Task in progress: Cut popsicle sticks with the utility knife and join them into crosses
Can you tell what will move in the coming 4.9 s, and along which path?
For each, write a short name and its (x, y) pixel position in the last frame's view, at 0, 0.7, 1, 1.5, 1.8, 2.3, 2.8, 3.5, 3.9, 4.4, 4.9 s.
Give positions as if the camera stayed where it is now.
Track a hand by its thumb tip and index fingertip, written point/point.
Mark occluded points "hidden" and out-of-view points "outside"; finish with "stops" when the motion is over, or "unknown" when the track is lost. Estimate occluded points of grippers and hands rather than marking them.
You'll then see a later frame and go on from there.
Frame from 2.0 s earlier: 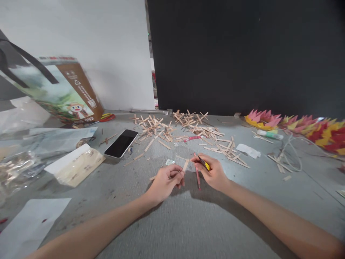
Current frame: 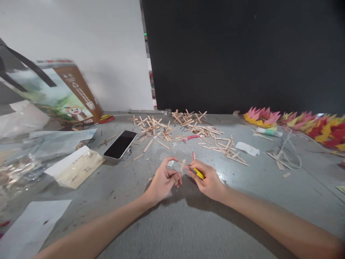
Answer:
yellow utility knife: (197, 173) (195, 175) (195, 173) (191, 181) (190, 179) (197, 173) (197, 172) (200, 165) (175, 170) (179, 166) (179, 166)
wooden popsicle stick: (182, 169) (182, 165) (182, 163) (181, 167) (182, 166) (183, 174) (185, 177) (202, 193) (200, 191) (182, 174) (182, 173)
wooden popsicle stick: (183, 165) (182, 169) (181, 162) (180, 164) (179, 165) (179, 169) (183, 172) (192, 193) (191, 196) (174, 182) (173, 183)
wooden popsicle stick: (151, 178) (151, 178) (151, 178) (151, 178) (151, 178) (151, 178) (151, 178) (151, 178) (151, 178) (140, 186) (165, 174)
left hand: (184, 172)/(178, 163) (184, 170)/(179, 162) (183, 170)/(176, 156) (184, 171)/(180, 164) (172, 161)/(179, 162) (182, 170)/(182, 159) (184, 172)/(184, 162) (191, 196)/(195, 197) (192, 198)/(192, 201) (180, 179)/(175, 184) (179, 178)/(177, 182)
right hand: (191, 170)/(190, 173) (192, 174)/(185, 171) (192, 174)/(187, 168) (190, 182)/(184, 173) (192, 177)/(185, 168) (195, 171)/(187, 169) (193, 171)/(188, 169) (192, 165)/(188, 166) (176, 172)/(179, 167) (162, 178)/(161, 178) unknown

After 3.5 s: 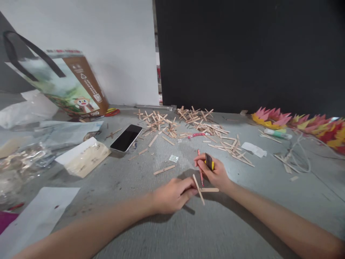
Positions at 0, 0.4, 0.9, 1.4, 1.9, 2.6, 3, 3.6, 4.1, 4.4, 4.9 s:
yellow utility knife: (210, 163) (183, 166) (188, 162) stops
wooden popsicle stick: (207, 190) (206, 188) (188, 170) (188, 169) (187, 171) (197, 181) (197, 182) (195, 181) (195, 187) (194, 184) (203, 179)
wooden popsicle stick: (199, 189) (200, 191) (186, 172) (185, 172) (188, 173) (191, 184) (191, 184) (188, 183) (188, 186) (187, 185) (198, 182)
wooden popsicle stick: (164, 170) (164, 170) (151, 178) (176, 167) (199, 157) (190, 167) (188, 168) (188, 168) (190, 171) (191, 171) (184, 172)
left hand: (196, 192)/(199, 193) (197, 194)/(197, 197) (186, 175)/(181, 179) (185, 174)/(182, 178) (188, 171)/(186, 180) (192, 179)/(186, 190) (192, 179)/(187, 190) (191, 176)/(184, 188) (191, 179)/(182, 189) (190, 178)/(184, 188) (196, 182)/(197, 189)
right hand: (198, 162)/(194, 162) (180, 168)/(183, 163) (167, 173)/(166, 173) unknown

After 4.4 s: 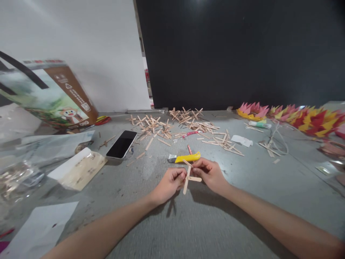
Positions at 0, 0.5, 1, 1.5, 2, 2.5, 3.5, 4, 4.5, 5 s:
yellow utility knife: (185, 158) (185, 158) (185, 158) (185, 158) (185, 158) (186, 160) (193, 164) stops
wooden popsicle stick: (193, 178) (200, 172) (206, 185) (161, 148) (159, 155) stops
wooden popsicle stick: (187, 181) (196, 176) (200, 189) (160, 148) (160, 155) stops
wooden popsicle stick: (189, 164) (189, 165) (196, 159) (197, 152) (185, 162) (175, 155) (171, 152) (176, 153) stops
left hand: (189, 173)/(185, 184) (195, 176)/(197, 183) (199, 187)/(197, 199) (161, 151)/(160, 156) (189, 166)/(189, 169) (182, 159)/(179, 163) (175, 155)/(173, 161) (176, 158)/(178, 167) stops
right hand: (193, 169)/(193, 171) (189, 174)/(192, 171) (196, 162)/(197, 162) (198, 156)/(199, 160) (190, 169)/(193, 173) (190, 162)/(186, 158) (196, 172)/(189, 158) stops

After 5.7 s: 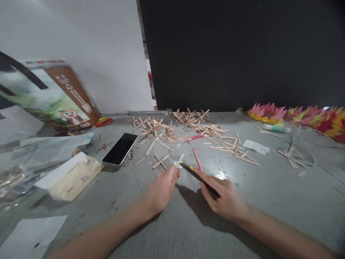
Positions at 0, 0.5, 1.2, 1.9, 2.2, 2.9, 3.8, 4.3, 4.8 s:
yellow utility knife: (200, 180) (200, 181) (199, 183) (198, 184) (199, 184) (198, 182) (196, 186) stops
right hand: (204, 186)/(195, 169) (203, 188)/(193, 170) (200, 189)/(192, 173) (198, 188)/(190, 173) (199, 189)/(191, 172) (201, 190)/(192, 171) (196, 191)/(189, 174) stops

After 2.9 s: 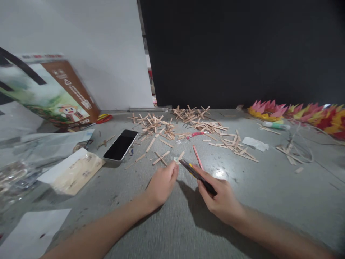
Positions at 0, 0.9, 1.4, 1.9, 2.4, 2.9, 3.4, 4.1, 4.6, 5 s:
yellow utility knife: (198, 177) (196, 181) (195, 180) (196, 180) (193, 180) (195, 178) (192, 184) (195, 182) (195, 178) (196, 176)
right hand: (200, 184)/(192, 166) (195, 185)/(188, 169) (195, 184)/(188, 168) (194, 183)/(188, 168) (192, 185)/(188, 168) (193, 184)/(188, 167) (191, 193)/(186, 170) (195, 190)/(189, 169) (195, 185)/(188, 167) (197, 182)/(189, 166)

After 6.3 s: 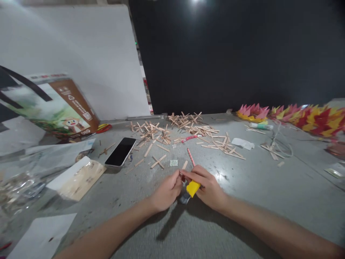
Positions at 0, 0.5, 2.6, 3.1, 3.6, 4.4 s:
yellow utility knife: (190, 191) (192, 188) hidden hidden (266, 201) (196, 170)
wooden popsicle stick: (183, 169) (185, 170) (169, 161) (168, 160) (169, 160) (170, 158)
left hand: (183, 176)/(184, 184) (184, 178)/(185, 185) (173, 167)/(165, 178) (171, 166)/(164, 176) (174, 164)/(175, 168) (175, 162)/(174, 172)

